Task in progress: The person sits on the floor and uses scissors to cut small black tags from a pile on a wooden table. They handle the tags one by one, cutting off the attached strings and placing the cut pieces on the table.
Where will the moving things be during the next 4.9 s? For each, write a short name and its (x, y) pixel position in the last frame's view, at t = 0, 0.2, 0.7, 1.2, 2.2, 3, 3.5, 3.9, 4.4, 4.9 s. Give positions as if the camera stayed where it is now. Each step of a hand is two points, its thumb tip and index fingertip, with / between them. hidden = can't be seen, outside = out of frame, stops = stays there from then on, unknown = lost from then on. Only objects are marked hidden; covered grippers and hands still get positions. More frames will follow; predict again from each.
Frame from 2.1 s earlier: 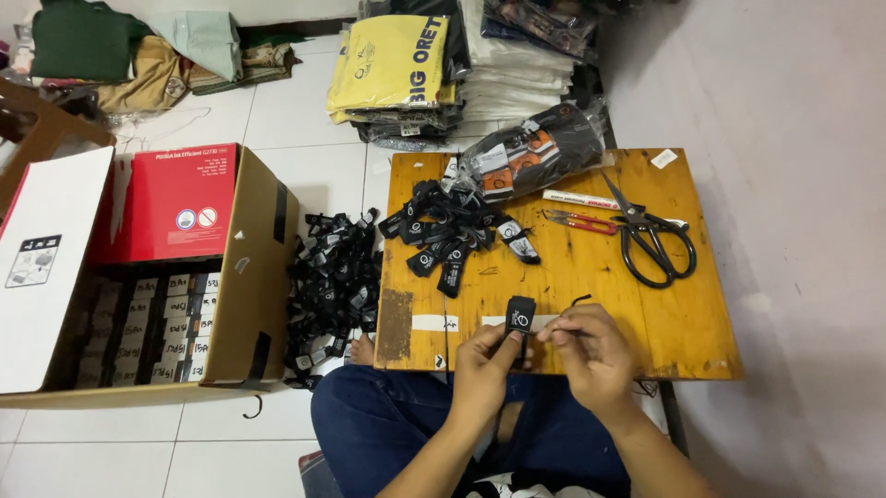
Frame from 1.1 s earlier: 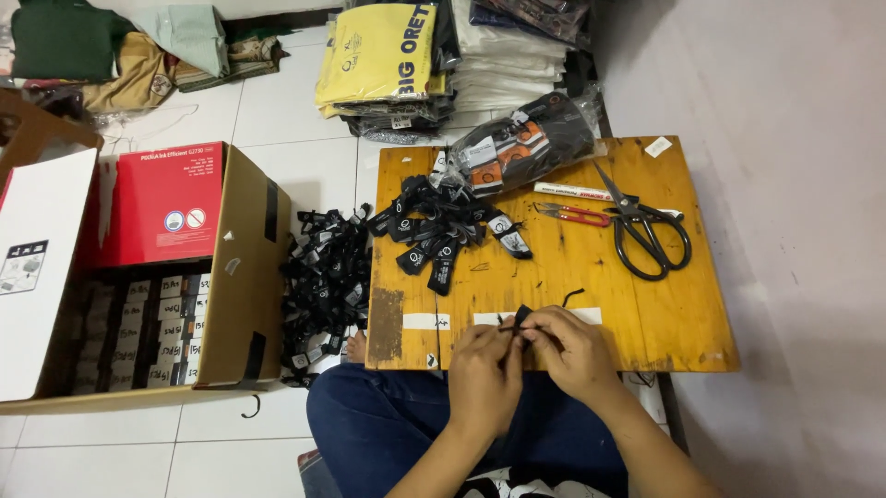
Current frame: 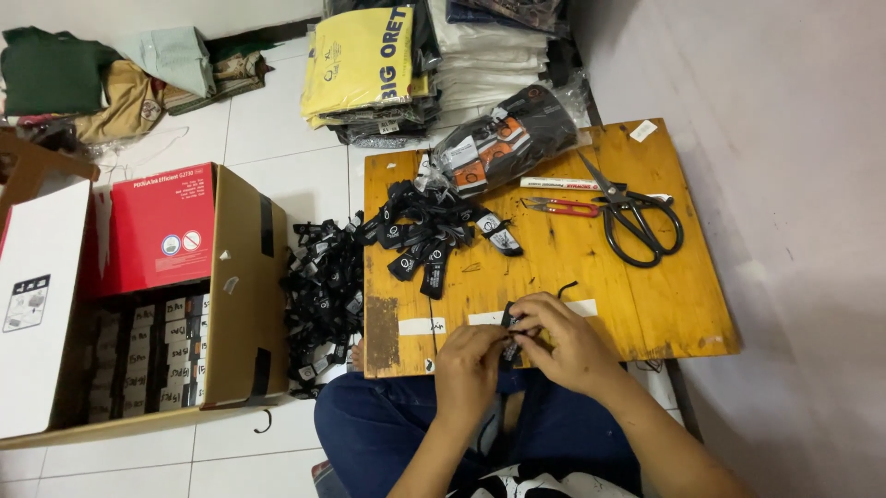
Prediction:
left hand: (504, 336)/(509, 333) (503, 339)/(503, 323) (513, 342)/(516, 334) (508, 333)/(513, 332) (506, 328)/(511, 333) (504, 334)/(508, 337) (504, 343)/(518, 324) (503, 342)/(516, 327) (493, 337)/(492, 351) (522, 340)/(523, 330)
right hand: (519, 338)/(510, 316) (511, 343)/(503, 318) (520, 326)/(517, 325) (518, 341)/(510, 322) (527, 328)/(521, 321) (534, 319)/(538, 322) (537, 324)/(547, 332) (527, 335)/(537, 343) (529, 335)/(538, 338) (526, 326)/(514, 325)

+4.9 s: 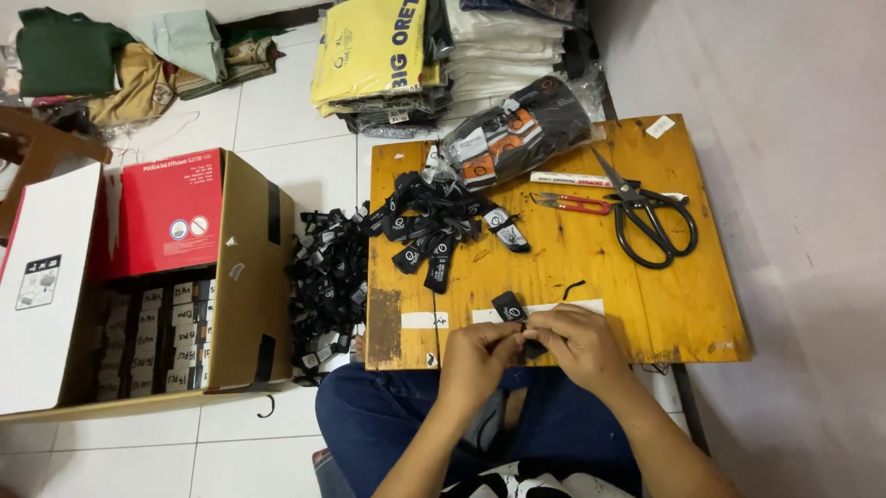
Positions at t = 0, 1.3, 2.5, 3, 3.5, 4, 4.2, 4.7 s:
left hand: (526, 338)/(527, 328) (514, 330)/(521, 329) (519, 329)/(520, 329) (515, 325)/(517, 323) (519, 330)/(524, 326) (520, 330)/(524, 327) (509, 328)/(511, 328) (499, 326)/(506, 328)
right hand: (531, 324)/(518, 323) (527, 331)/(517, 321) (526, 323)/(519, 323) (529, 319)/(525, 316) (523, 324)/(522, 321) (532, 322)/(531, 323) (543, 328)/(549, 328) (562, 302)/(568, 291)

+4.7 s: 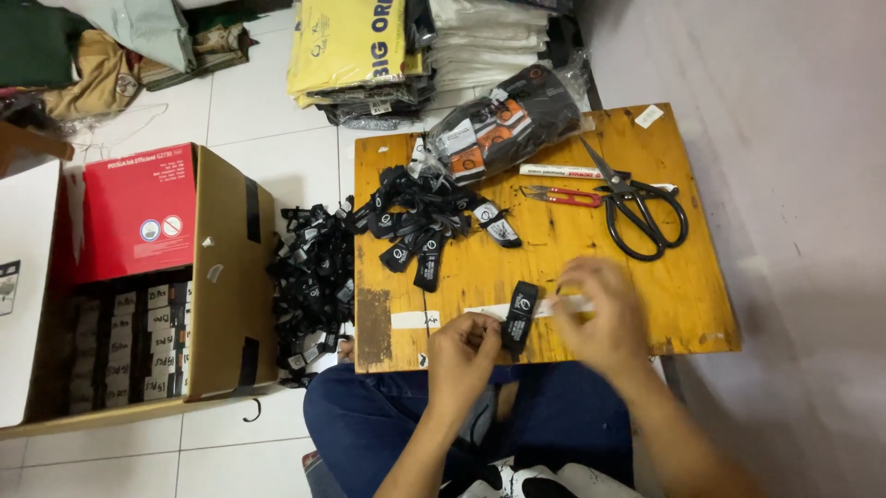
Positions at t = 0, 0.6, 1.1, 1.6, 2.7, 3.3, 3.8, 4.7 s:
large black scissors: (633, 199) (626, 200) (650, 347) (565, 399) (575, 397) (578, 380) (570, 384) (627, 317)
left hand: (492, 325)/(500, 327) (505, 334)/(503, 326) (496, 334)/(499, 329) (499, 334)/(499, 326) (490, 334)/(494, 329) (508, 321)/(508, 313) (506, 318)/(505, 314) (517, 323)/(493, 295)
right hand: (556, 299)/(562, 287) (629, 238)/(641, 199) (685, 406)/(643, 340) (614, 429)/(539, 395) (585, 430)/(551, 389) (596, 410)/(549, 373) (568, 405)/(548, 371) (624, 338)/(628, 314)

